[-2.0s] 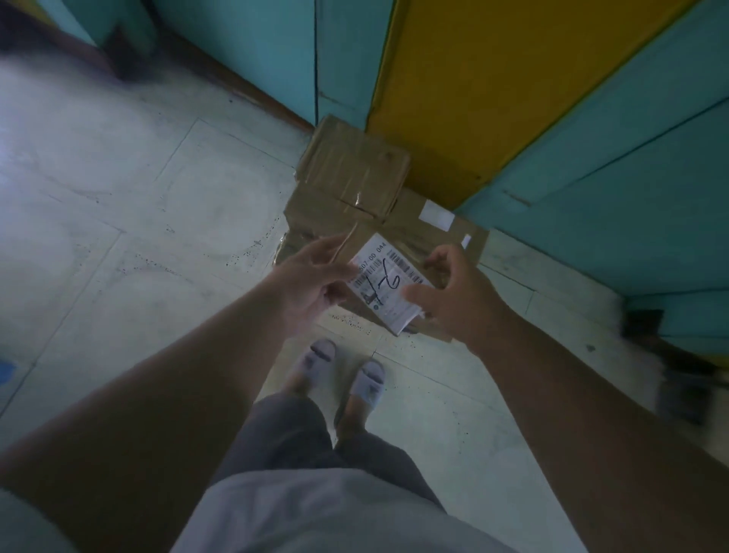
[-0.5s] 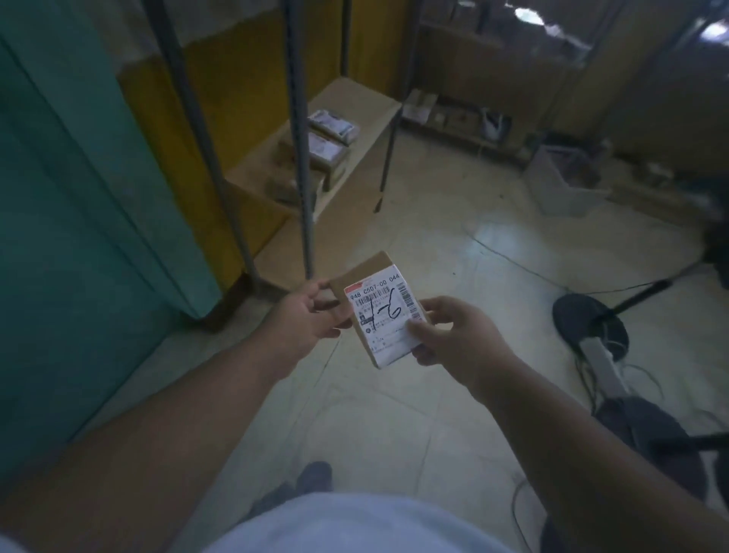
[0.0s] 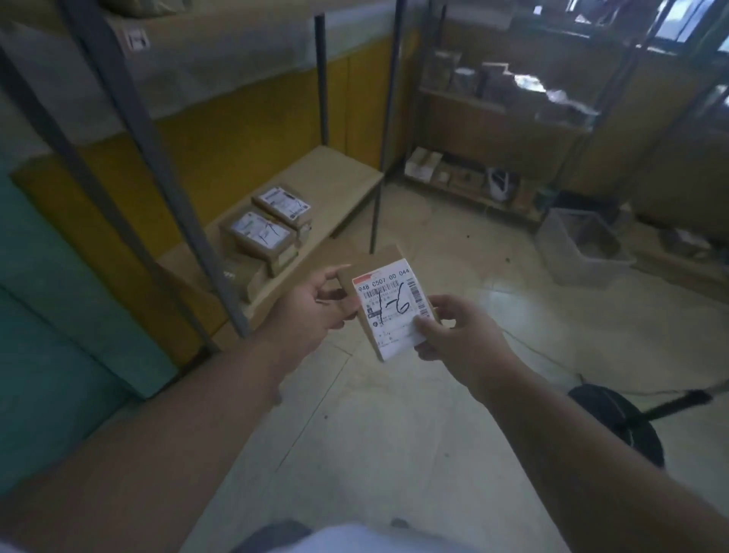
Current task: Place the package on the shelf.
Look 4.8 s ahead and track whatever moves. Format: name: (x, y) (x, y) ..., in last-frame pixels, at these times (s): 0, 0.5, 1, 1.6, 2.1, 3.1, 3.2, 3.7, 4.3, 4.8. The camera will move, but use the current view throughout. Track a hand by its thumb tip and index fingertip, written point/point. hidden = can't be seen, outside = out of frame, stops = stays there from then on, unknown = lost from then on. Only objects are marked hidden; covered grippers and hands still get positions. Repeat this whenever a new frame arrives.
small cardboard box labeled 1-6: (387, 303) (379, 100) outside outside outside outside hidden hidden hidden hidden
left hand: (359, 301)/(353, 274) (360, 82)/(354, 36) outside outside outside (155, 70)/(60, 13) (105, 267)/outside unknown
right hand: (419, 318)/(414, 306) (410, 110)/(410, 88) outside outside outside unknown

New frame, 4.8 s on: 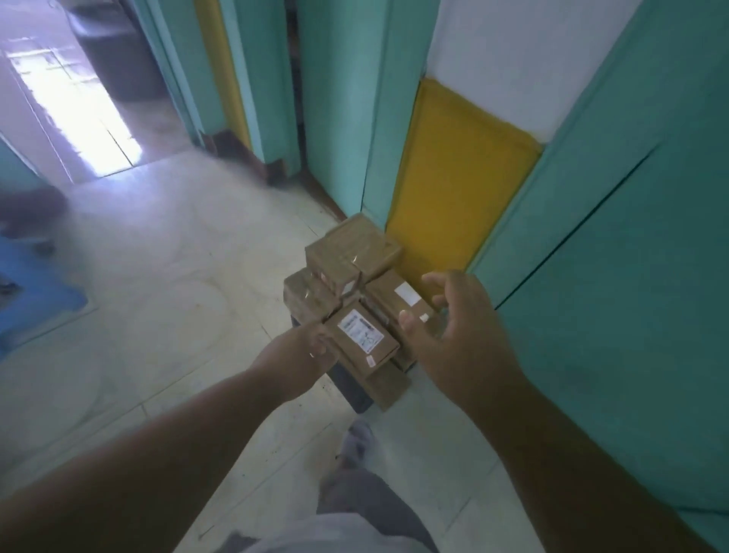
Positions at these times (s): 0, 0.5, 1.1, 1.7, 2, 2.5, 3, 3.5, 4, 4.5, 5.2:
flat 1-8 box with small red-edged sticker: (361, 335) (361, 335) (357, 335) (369, 339) (401, 367) outside outside hidden outside outside outside
left hand: (336, 352)/(334, 344) (342, 330)/(338, 324) (343, 343)/(333, 340) (346, 341)/(345, 334) (371, 353)/(372, 347) outside outside unknown
right hand: (403, 314)/(423, 281) (377, 326)/(392, 312) (376, 346)/(392, 338) (394, 356)/(403, 351) (422, 412)/(435, 403) outside unknown

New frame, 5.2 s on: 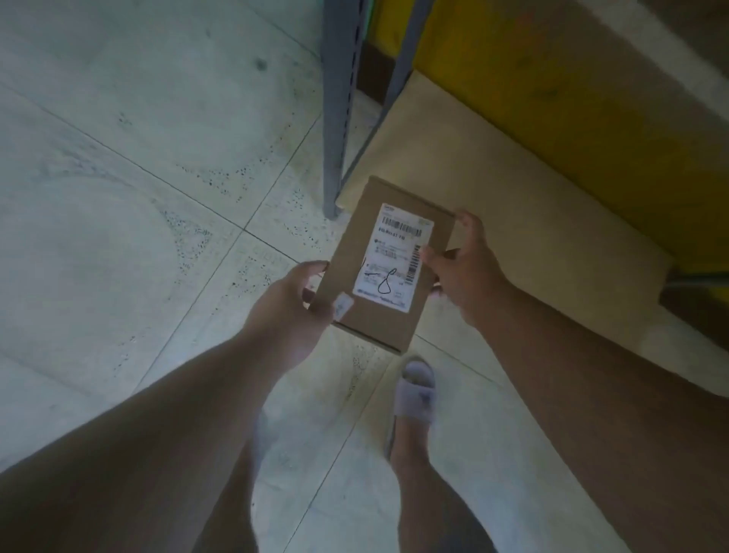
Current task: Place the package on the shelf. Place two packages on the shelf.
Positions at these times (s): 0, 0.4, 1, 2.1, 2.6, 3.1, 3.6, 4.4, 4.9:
flat 1-8 box with small red-edged sticker: (385, 263) (408, 211) (398, 169) (402, 177) (397, 169) stops
left hand: (334, 298)/(326, 261) (376, 239)/(363, 225) (383, 218)/(367, 193) (374, 221)/(371, 200) (294, 286)/(283, 259) unknown
right hand: (418, 254)/(448, 211) (435, 212)/(466, 174) (417, 193)/(421, 182) (402, 225)/(403, 204) (310, 249)/(313, 219) unknown

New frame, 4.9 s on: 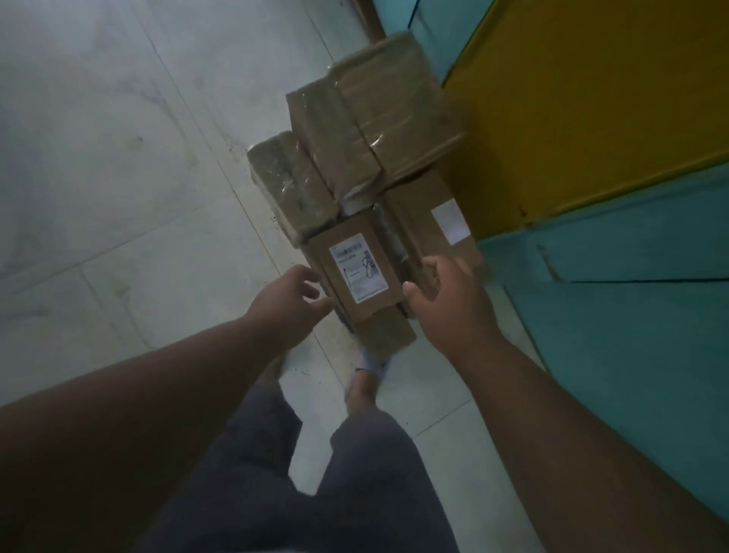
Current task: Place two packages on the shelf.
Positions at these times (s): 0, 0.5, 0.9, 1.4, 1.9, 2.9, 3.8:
flat cardboard box labeled 1-8: (357, 267) (354, 264) (345, 286) (363, 285) (356, 288) (406, 175) outside
flat 1-7 box with black printing: (435, 222) (435, 222) (435, 222) (433, 218) (440, 236) (653, 260) outside
left hand: (336, 295)/(321, 276) (348, 300)/(332, 289) (334, 305)/(323, 301) (351, 311)/(342, 295) (341, 314)/(334, 297) (321, 200)/(343, 174) outside
right hand: (406, 280)/(423, 257) (375, 287)/(385, 270) (386, 287)/(383, 284) (417, 257)/(436, 215) (420, 277)/(456, 236) outside outside

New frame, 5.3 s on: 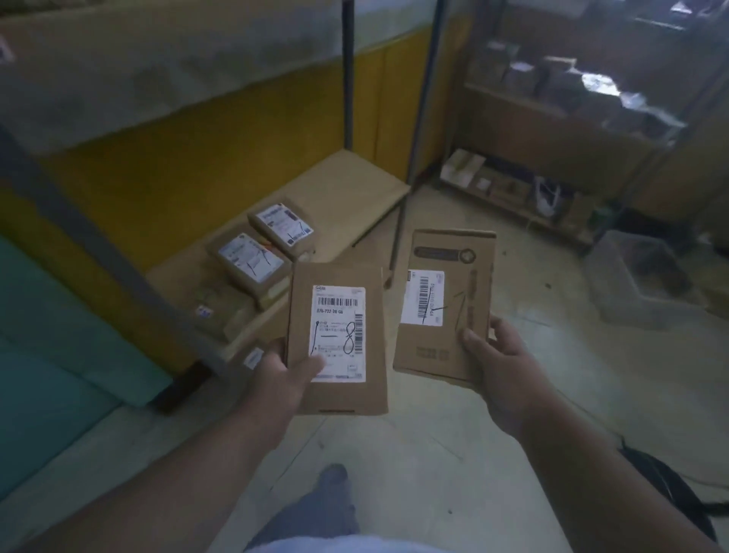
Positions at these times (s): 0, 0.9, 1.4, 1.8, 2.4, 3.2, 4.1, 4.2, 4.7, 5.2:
flat cardboard box labeled 1-8: (337, 337) (376, 282) (356, 254) (327, 226) (339, 213) (356, 299) (334, 357) (326, 348) (296, 334) (295, 341)
flat 1-7 box with black printing: (445, 306) (422, 187) (397, 184) (336, 193) (321, 213) (343, 206) hidden hidden hidden hidden
left hand: (324, 357)/(316, 349) (373, 304)/(358, 302) (358, 266)/(333, 278) (330, 247)/(317, 251) (336, 247)/(325, 250) (365, 326)/(344, 329) (348, 381)/(342, 380) (341, 374)/(334, 374) (315, 352)/(304, 361) (325, 366)/(316, 370)
right hand: (462, 333)/(460, 317) (434, 197)/(429, 195) (413, 194)/(410, 199) (346, 201)/(344, 198) (340, 217)/(344, 221) (348, 277)/(329, 257) (329, 341)/(321, 333) (321, 333)/(313, 324) (296, 319)/(286, 310) (315, 340)/(304, 336)

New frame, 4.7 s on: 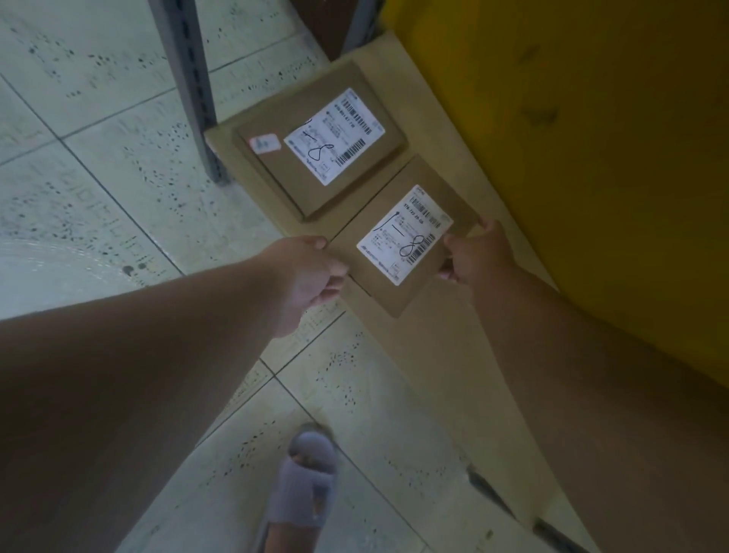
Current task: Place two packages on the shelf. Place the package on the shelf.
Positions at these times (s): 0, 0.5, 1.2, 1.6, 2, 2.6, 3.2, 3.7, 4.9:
flat cardboard box labeled 1-8: (404, 235) (389, 218) (385, 208) stops
left hand: (341, 274)/(325, 244) (274, 298)/(275, 265) unknown
right hand: (445, 242)/(472, 221) (380, 276)/(398, 245) unknown

